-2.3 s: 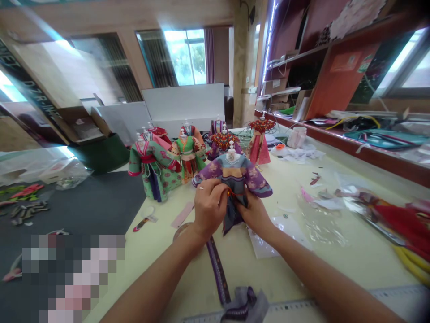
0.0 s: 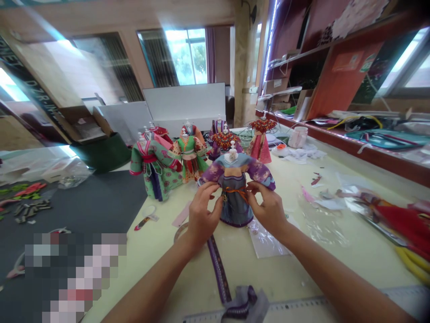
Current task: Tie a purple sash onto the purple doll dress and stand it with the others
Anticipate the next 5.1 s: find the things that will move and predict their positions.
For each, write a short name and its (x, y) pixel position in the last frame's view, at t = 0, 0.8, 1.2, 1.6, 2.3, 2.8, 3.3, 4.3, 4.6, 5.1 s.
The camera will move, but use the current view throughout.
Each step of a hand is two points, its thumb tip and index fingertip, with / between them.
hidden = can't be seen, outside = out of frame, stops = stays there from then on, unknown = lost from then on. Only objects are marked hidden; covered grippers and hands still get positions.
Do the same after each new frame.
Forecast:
purple patterned sash: (232, 297) (232, 297) (232, 297) (231, 305) (271, 309) (295, 285) (226, 301) (243, 271) (242, 258) (237, 221)
left hand: (219, 198)/(221, 187) (223, 203)/(222, 201) (221, 216)/(221, 215) (213, 309)/(221, 303) (229, 288)/(235, 280) (244, 270)/(249, 274) (216, 252)/(219, 252) (242, 302)/(240, 275) (235, 270)/(230, 272) (229, 230)/(227, 231)
right hand: (250, 192)/(247, 185) (256, 209)/(249, 201) (257, 250)/(249, 247) outside (334, 288)/(327, 276) outside unknown

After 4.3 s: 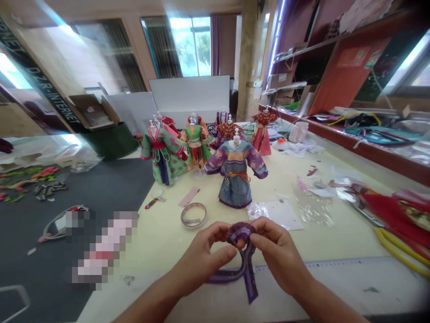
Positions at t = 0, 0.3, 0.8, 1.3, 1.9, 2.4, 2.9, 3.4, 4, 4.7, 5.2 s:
purple patterned sash: (241, 235) (240, 226) (237, 195) (234, 124) (246, 154) (246, 160) (246, 165) (244, 158) (225, 152) (229, 157) (228, 161)
left hand: (239, 250)/(239, 235) (235, 230)/(230, 234) (231, 197)/(229, 199) (230, 118)/(229, 121) (228, 133)/(228, 132) (227, 157)/(222, 151) (230, 185)/(231, 186) (221, 175)/(220, 178) (228, 164)/(226, 163) (229, 172)/(230, 165) (228, 180)/(231, 176)
right hand: (252, 236)/(249, 238) (251, 231)/(249, 232) (248, 203)/(246, 204) (243, 122)/(243, 124) (243, 133)/(243, 131) (257, 156)/(256, 151) (246, 187)/(243, 184) (238, 183)/(235, 173) (240, 183)/(237, 176) (238, 173)/(237, 176) (242, 166)/(239, 166)

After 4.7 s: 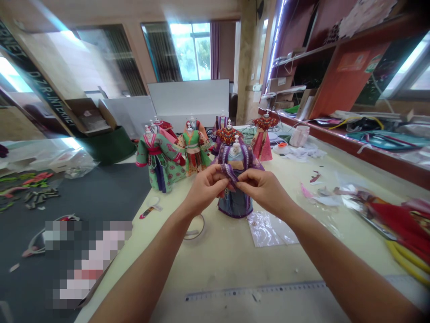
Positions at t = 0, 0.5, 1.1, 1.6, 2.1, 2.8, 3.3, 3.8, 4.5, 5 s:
purple patterned sash: (228, 166) (227, 170) (226, 168) (225, 168) (225, 168) (246, 173) (246, 174) (245, 176) (242, 176) (241, 171)
left hand: (229, 182)/(230, 175) (228, 189)/(231, 185) (227, 188)/(228, 192) (230, 200)/(231, 195) (232, 200)/(234, 202) (232, 204)/(231, 208) (249, 195)/(246, 193) (249, 196)/(246, 199) (242, 203)/(239, 204) (233, 182)/(230, 179)
right hand: (238, 184)/(237, 186) (243, 176)/(239, 175) (237, 185)/(239, 192) (238, 187)/(239, 196) (238, 187)/(236, 194) (249, 192)/(249, 195) (252, 196)/(252, 204) (250, 202)/(248, 200) (252, 206)/(250, 206) (249, 192)/(245, 187)

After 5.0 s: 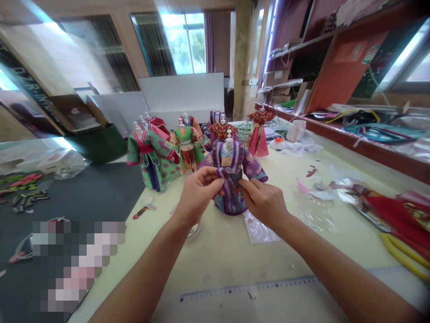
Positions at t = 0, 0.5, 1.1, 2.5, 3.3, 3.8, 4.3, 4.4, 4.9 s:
left hand: (226, 180)/(223, 177) (226, 176)/(224, 175) (226, 180)/(225, 177) (233, 187)/(237, 183) (230, 185)/(232, 180) (222, 202)/(224, 201) (226, 200)/(227, 198) (226, 200)/(229, 198) (229, 201)/(229, 204)
right hand: (243, 189)/(239, 185) (237, 188)/(237, 189) (238, 190)/(237, 191) (241, 201)/(239, 196) (246, 211)/(246, 213) (245, 211)/(244, 212) (237, 202)/(240, 207) (237, 203)/(240, 208) (235, 205)/(237, 210)

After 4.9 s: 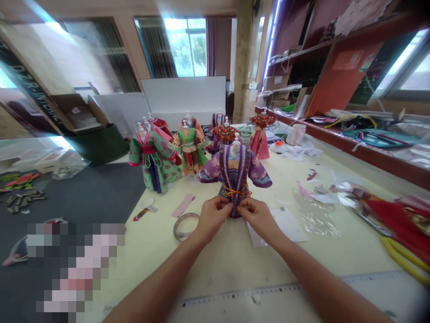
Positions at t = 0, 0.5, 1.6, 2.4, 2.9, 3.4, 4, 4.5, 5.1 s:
left hand: (232, 203)/(232, 206) (230, 201)/(229, 204) (230, 200)/(232, 201) (223, 187)/(224, 186) (216, 182)/(219, 180) (220, 178)/(222, 178) stops
right hand: (238, 207)/(240, 212) (250, 202)/(247, 202) (238, 183)/(237, 185) (236, 180)/(236, 180) (235, 182)/(235, 183) (237, 178)/(237, 178) (251, 184)/(247, 180) (250, 181)/(248, 172) (249, 183)/(245, 182)

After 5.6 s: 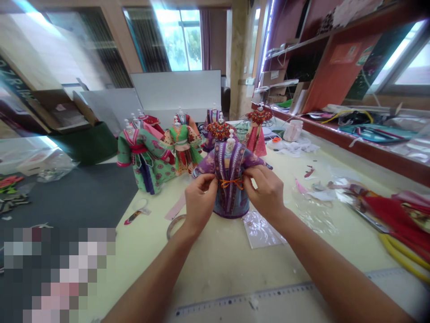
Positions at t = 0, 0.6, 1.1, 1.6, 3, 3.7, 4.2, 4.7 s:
left hand: (217, 179)/(218, 178) (215, 177)/(216, 175) (216, 181)/(216, 179) (217, 180)/(216, 176) (211, 216)/(215, 209) (222, 247)/(217, 265) (227, 253)/(221, 266) (228, 253)/(224, 255)
right hand: (248, 176)/(244, 176) (245, 174)/(242, 174) (248, 181)/(243, 176) (244, 187)/(238, 178) (260, 195)/(257, 182) (263, 159)/(258, 150) (241, 122)/(238, 130) (235, 126)/(232, 130)

